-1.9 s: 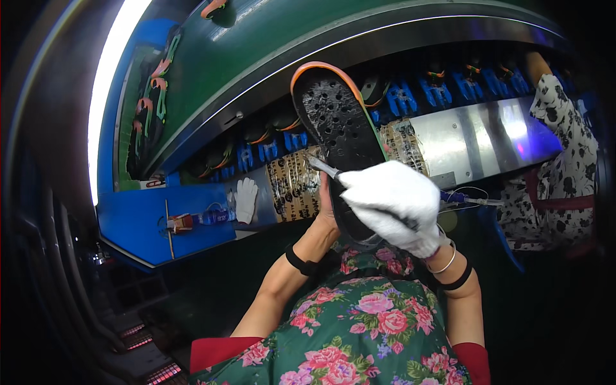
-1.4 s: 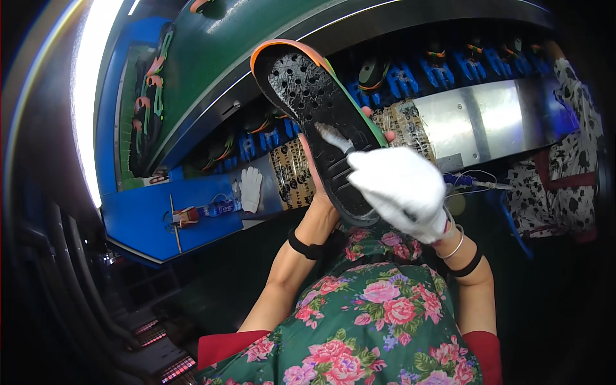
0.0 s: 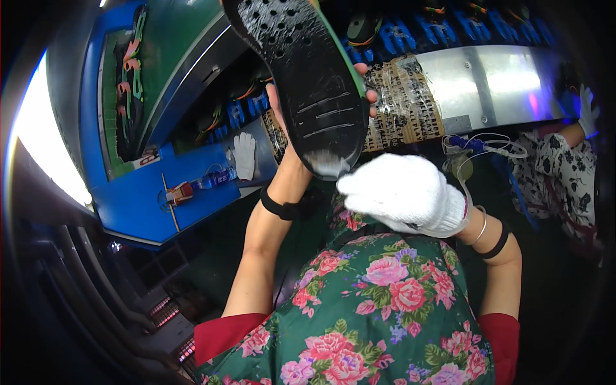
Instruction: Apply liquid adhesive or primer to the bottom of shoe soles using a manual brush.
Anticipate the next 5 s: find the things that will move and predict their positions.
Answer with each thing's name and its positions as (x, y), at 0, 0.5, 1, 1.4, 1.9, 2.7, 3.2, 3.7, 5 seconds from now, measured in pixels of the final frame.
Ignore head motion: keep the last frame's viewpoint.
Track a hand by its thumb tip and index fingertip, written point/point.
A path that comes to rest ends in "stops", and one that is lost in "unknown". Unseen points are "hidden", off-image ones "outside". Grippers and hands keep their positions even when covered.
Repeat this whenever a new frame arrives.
glue brush with feed tube: (346, 176) (342, 191) (345, 195) (367, 137) (352, 189) (437, 138) (406, 130) (402, 129) (446, 126)
black sole with orange-green trim: (308, 77) (344, 72) (376, 82) (354, 88) (341, 99) (217, 136) (158, 96) hidden hidden
left hand: (253, 88)/(340, 51) (279, 64)/(356, 65) (312, 72)/(343, 75) (303, 76)/(352, 72) (306, 92)/(362, 90) (194, 172)/(239, 139) (142, 114)/(163, 77) (163, 74)/(143, 83) outside
right hand: (363, 203)/(346, 195) (362, 222)/(348, 218) (373, 226)/(355, 222) (387, 156)/(380, 148) (371, 209)/(351, 199) (447, 142)/(448, 129) (416, 132)/(414, 122) (410, 132)/(406, 121) (447, 132)/(447, 122)

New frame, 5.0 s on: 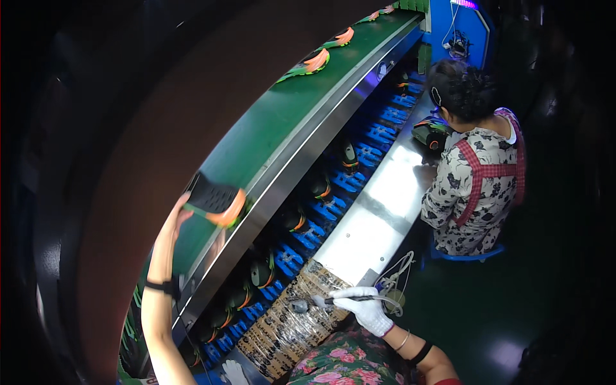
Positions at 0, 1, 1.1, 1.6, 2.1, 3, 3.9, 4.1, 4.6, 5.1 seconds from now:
glue brush with feed tube: (335, 300) (274, 328) (275, 322) (242, 300) (243, 329) (241, 320) (262, 344) (266, 353) (273, 350) (277, 354)
black sole with orange-green trim: (216, 200) (293, 341) (283, 335) (286, 323) (283, 319) (264, 323) (237, 325) (236, 323) (227, 326) (222, 326)
left hand: (184, 193)/(180, 198) (256, 343)/(302, 327) (246, 341)/(292, 318) (257, 339)/(289, 308) (259, 337)/(292, 310) (249, 330)/(275, 308) (223, 335)/(261, 319) (216, 339)/(257, 316) (212, 344)/(246, 317) (217, 342)/(245, 318)
right hand: (338, 303)/(334, 298) (284, 338)/(276, 330) (286, 335)/(279, 326) (268, 320)/(243, 316) (270, 345)/(250, 339) (266, 334)/(247, 330) (283, 354)/(266, 352) (288, 362)/(270, 360) (295, 361)/(278, 359) (298, 363)/(282, 361)

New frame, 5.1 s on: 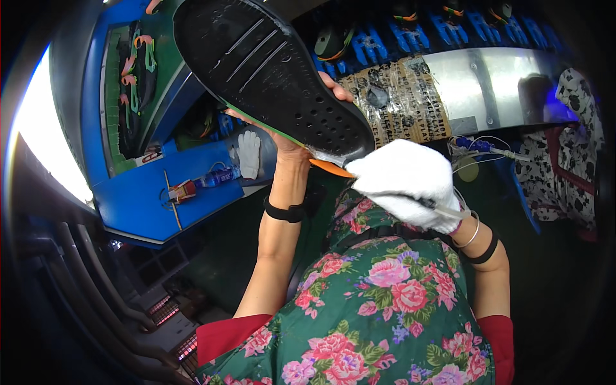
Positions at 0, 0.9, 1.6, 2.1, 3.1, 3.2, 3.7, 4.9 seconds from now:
glue brush with feed tube: (348, 164) (354, 156) (365, 143) (367, 146) (353, 179) (357, 160) (356, 191) (366, 123)
black sole with orange-green trim: (274, 82) (266, 66) (286, 62) (287, 62) (340, 68) (362, 79) (375, 106) (349, 97)
left hand: (253, 110)/(321, 80) (230, 94)/(313, 58) (236, 92)/(324, 56) (238, 84)/(330, 63) (266, 54)/(368, 55) (285, 50)/(378, 65) (349, 64)/(384, 96) (301, 125)/(359, 107)
right hand: (371, 193)/(356, 182) (373, 190)/(354, 179) (383, 171)/(379, 162) (383, 178)/(377, 168) (380, 209)/(364, 204) (377, 196)/(362, 188) (387, 213)/(364, 210) (390, 155)/(372, 140)

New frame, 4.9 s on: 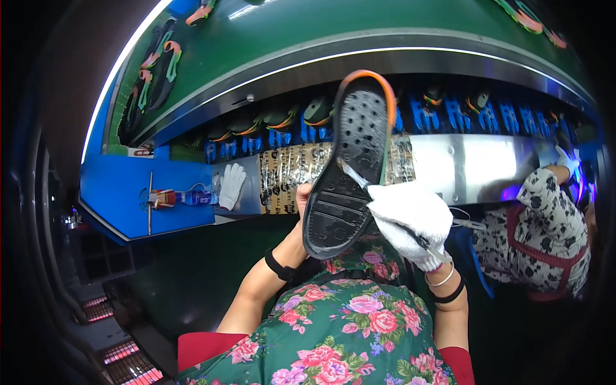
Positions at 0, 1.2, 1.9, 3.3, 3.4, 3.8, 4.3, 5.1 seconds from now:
glue brush with feed tube: (371, 190) (373, 161) (366, 175) (351, 223) (353, 216) (356, 214) (347, 232) (383, 153)
black sole with orange-green trim: (353, 164) (344, 158) (328, 143) (348, 146) (352, 147) (379, 149) (393, 161) (361, 171)
left hand: (309, 175)/(357, 174) (312, 168)/(364, 164) (300, 143)/(361, 131) (302, 135)/(370, 137) (305, 133)/(371, 138) (327, 131)/(367, 146) (345, 135)/(371, 149) (329, 168)/(363, 170)
right hand: (381, 216)/(374, 203) (373, 201)/(368, 188) (369, 210)/(367, 201) (364, 241)/(359, 234) (361, 244)/(353, 238) (365, 248)/(354, 237) (361, 259)/(347, 253) (388, 186)/(373, 177)

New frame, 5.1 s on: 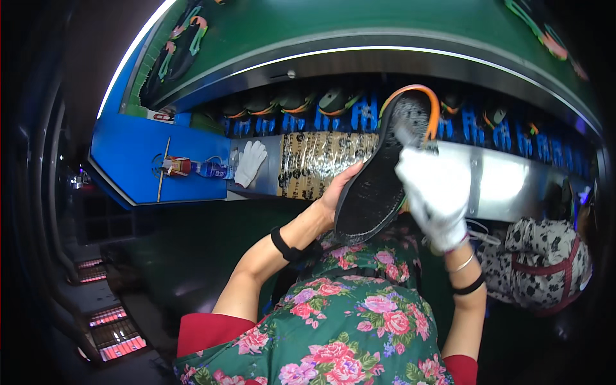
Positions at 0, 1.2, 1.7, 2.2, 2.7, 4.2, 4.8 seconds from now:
glue brush with feed tube: (414, 149) (381, 182) (431, 197) (453, 222) (449, 209) (403, 181) (425, 170)
black sole with orange-green trim: (534, 29) (534, 29) (534, 29) (520, 17) (370, 9) (394, 188) (380, 181)
left hand: (353, 158)/(387, 165) (221, 47)/(178, 41) (456, 39)/(442, 12) (549, 52)/(540, 35) (347, 17)/(346, 21) (358, 175)/(414, 175) (354, 179)/(395, 166)
right hand: (414, 184)/(401, 171) (387, 189)/(388, 178) (432, 203)/(436, 196) (450, 227)/(454, 223) (449, 216)/(452, 205) (412, 221)/(410, 203) (419, 219)/(420, 195)

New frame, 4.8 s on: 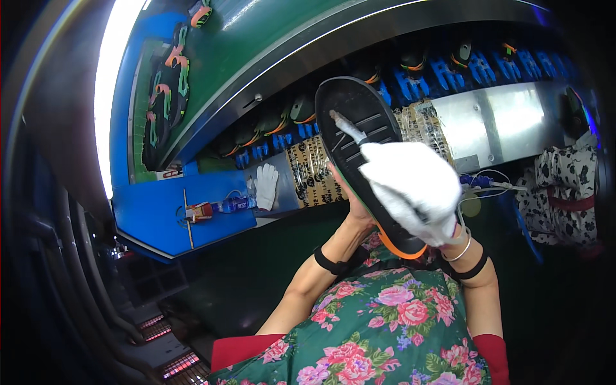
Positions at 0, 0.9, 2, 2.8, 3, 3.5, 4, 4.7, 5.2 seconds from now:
glue brush with feed tube: (365, 142) (354, 180) (368, 198) (380, 199) (377, 203) (384, 199) (385, 199) (399, 183) (397, 184)
black sole with orange-green trim: (366, 166) (351, 156) (347, 141) (332, 139) (333, 137) (336, 125) (340, 114) (346, 111) (355, 116)
left hand: (329, 174)/(371, 146) (313, 157)/(372, 139) (309, 145)/(373, 134) (284, 147)/(358, 136) (281, 144)/(356, 134) (308, 130)/(360, 129) (280, 129)/(362, 118) (282, 126)/(363, 107) (284, 116)/(374, 101)
right hand: (382, 191)/(366, 169) (379, 208)/(366, 195) (386, 221)/(377, 209) (392, 226)/(388, 215) (389, 228)/(384, 220) (397, 224)/(392, 212) (396, 226)/(388, 216) (410, 205)/(409, 196) (409, 211)/(404, 202)

